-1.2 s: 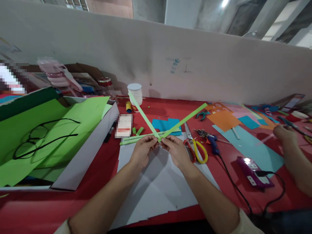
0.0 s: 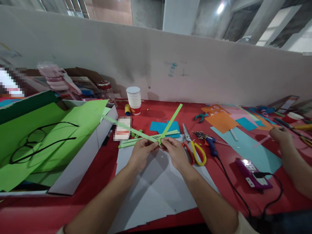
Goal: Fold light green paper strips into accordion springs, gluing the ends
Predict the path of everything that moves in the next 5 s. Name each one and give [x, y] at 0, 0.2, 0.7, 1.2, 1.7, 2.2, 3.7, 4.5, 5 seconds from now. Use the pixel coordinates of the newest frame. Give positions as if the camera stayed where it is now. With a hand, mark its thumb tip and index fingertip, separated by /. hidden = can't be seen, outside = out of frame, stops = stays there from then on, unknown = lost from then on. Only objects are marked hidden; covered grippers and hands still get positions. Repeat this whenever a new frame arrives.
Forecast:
left hand: [160, 143]/[158, 143] [159, 141]/[157, 141] [161, 143]/[160, 142] [160, 145]/[158, 145] [156, 141]/[154, 145] [156, 141]/[155, 142] [156, 144]/[154, 141] [156, 144]/[151, 141] [156, 143]/[154, 142]
right hand: [161, 140]/[160, 142] [161, 139]/[159, 141] [162, 140]/[159, 141] [161, 144]/[161, 147] [157, 143]/[157, 144] [156, 146]/[154, 148] [159, 142]/[161, 142] [156, 146]/[155, 143] [157, 143]/[156, 144]

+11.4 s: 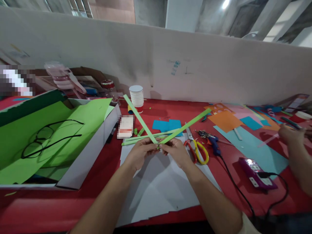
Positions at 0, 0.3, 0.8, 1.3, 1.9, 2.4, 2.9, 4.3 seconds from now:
left hand: [160, 144]/[161, 140] [159, 143]/[159, 140] [158, 140]/[157, 140] [158, 141]/[156, 139] [160, 143]/[158, 140] [160, 142]/[156, 142] [157, 138]/[157, 139] [159, 140]/[157, 141]
right hand: [159, 145]/[160, 142] [163, 139]/[162, 140] [157, 145]/[156, 147] [158, 143]/[159, 147] [161, 141]/[162, 141] [158, 144]/[159, 142] [159, 142]/[157, 141] [160, 141]/[160, 144]

